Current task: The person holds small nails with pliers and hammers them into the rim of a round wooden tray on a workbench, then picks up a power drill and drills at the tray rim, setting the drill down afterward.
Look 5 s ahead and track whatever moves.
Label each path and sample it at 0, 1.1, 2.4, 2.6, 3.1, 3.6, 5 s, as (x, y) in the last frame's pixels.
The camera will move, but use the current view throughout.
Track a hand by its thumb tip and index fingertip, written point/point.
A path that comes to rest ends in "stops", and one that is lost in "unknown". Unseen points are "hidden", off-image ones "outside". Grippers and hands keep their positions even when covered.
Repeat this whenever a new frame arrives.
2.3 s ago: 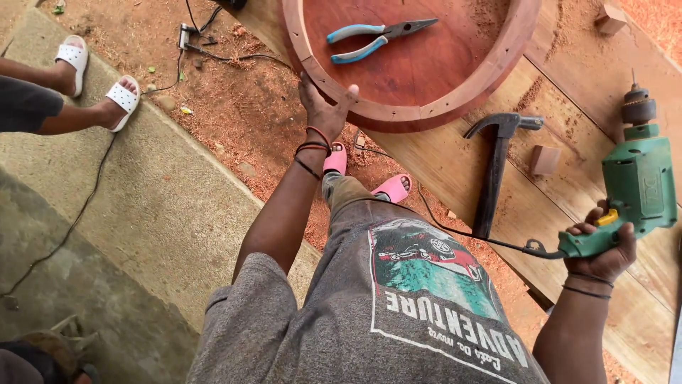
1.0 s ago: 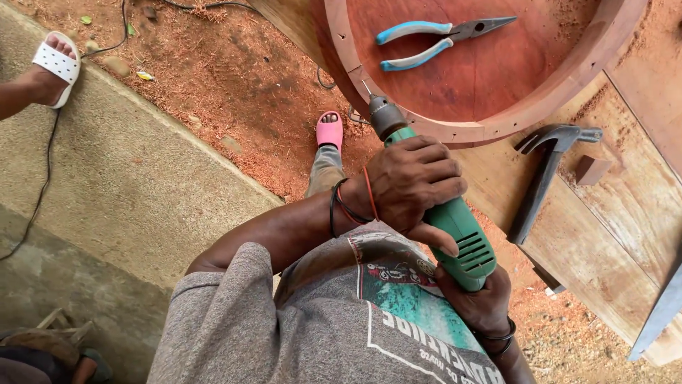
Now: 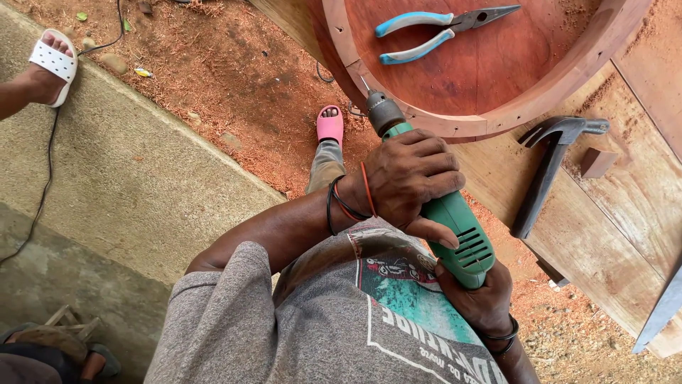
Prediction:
left hand: (452, 250)/(453, 182) (449, 253)/(453, 182) (446, 252)/(451, 182) (448, 253)/(451, 182) (456, 249)/(456, 179) (464, 242)/(461, 174) (462, 232)/(457, 170)
right hand: (439, 269)/(449, 252) (436, 270)/(446, 251) (433, 270)/(444, 247) (436, 270)/(445, 249) (443, 269)/(450, 247) (448, 260)/(462, 231) (451, 253)/(464, 216)

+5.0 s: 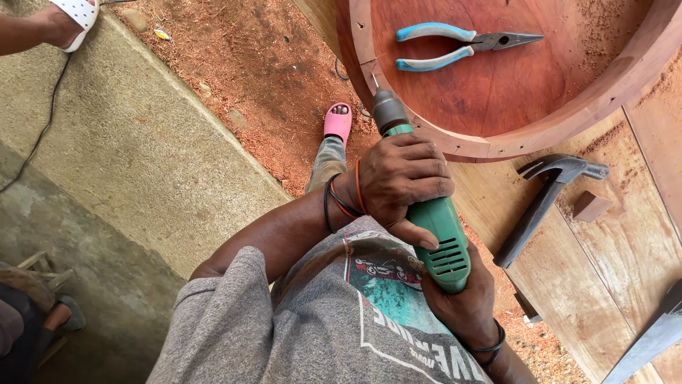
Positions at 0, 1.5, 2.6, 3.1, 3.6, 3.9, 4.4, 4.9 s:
green power drill: (424, 203) (413, 186) (409, 187) (415, 193) (420, 204) (438, 239) (508, 290) (512, 306)
left hand: (438, 249)/(445, 187) (423, 237)/(434, 175) (421, 234)/(431, 175) (425, 240)/(436, 182) (430, 248)/(440, 191) (453, 298)/(461, 236) (535, 358)/(522, 297) (554, 369)/(525, 308)
right hand: (427, 269)/(446, 235) (411, 265)/(436, 230) (415, 257)/(430, 233) (418, 260)/(431, 239) (421, 265)/(433, 244) (433, 290)/(446, 271) (467, 303)/(494, 279) (489, 310)/(524, 277)

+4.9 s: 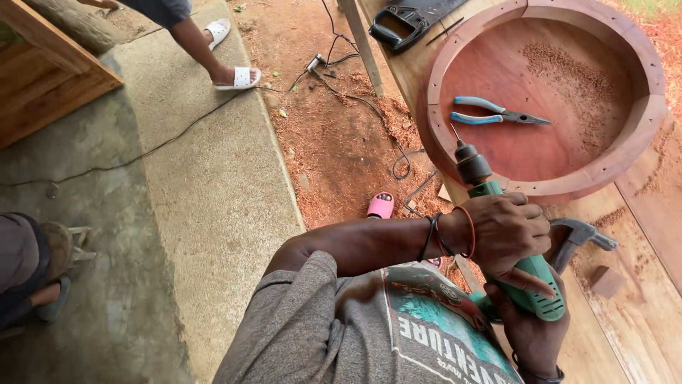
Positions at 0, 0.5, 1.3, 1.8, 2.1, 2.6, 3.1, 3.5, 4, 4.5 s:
green power drill: (511, 247) (563, 287) (617, 325) (680, 357) (678, 353) (671, 348) stops
left hand: (545, 298)/(522, 247) (595, 360)/(603, 311) (585, 272)/(623, 208) (394, 239)/(390, 222) (353, 232)/(343, 219) (387, 227)/(378, 220) (374, 226)/(365, 222) (385, 223)/(377, 219) (367, 211)/(361, 206) (346, 161)/(344, 159)
right hand: (493, 290)/(527, 266) (545, 323)/(549, 316) (618, 368)/(609, 333) outside/(676, 351) outside/(677, 350) outside/(670, 351) (653, 370)/outside (492, 341)/(512, 324) (524, 335)/(558, 338) (488, 245)/(549, 263)

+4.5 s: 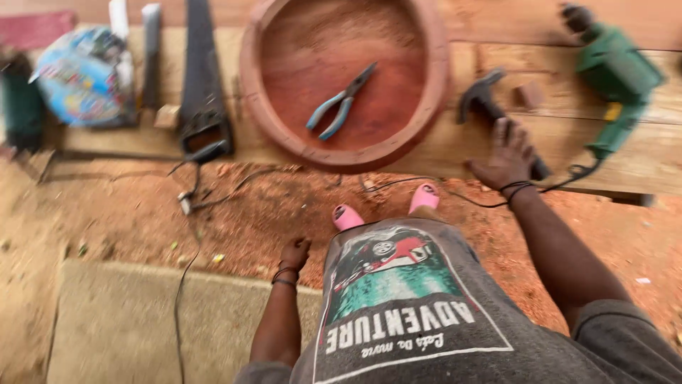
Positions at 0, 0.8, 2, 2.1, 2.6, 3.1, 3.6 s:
left hand: (312, 237)/(307, 235) (288, 234)/(285, 228) (106, 97)/(108, 91) (112, 85)/(115, 88) (134, 70)/(132, 60) (112, 104)/(114, 97) (127, 130)/(138, 119)
right hand: (464, 163)/(506, 123) (448, 180)/(508, 122) (391, 131)/(406, 120) (343, 115)/(358, 105) (289, 102)/(307, 91) (294, 119)/(311, 111) (235, 106)/(250, 91)

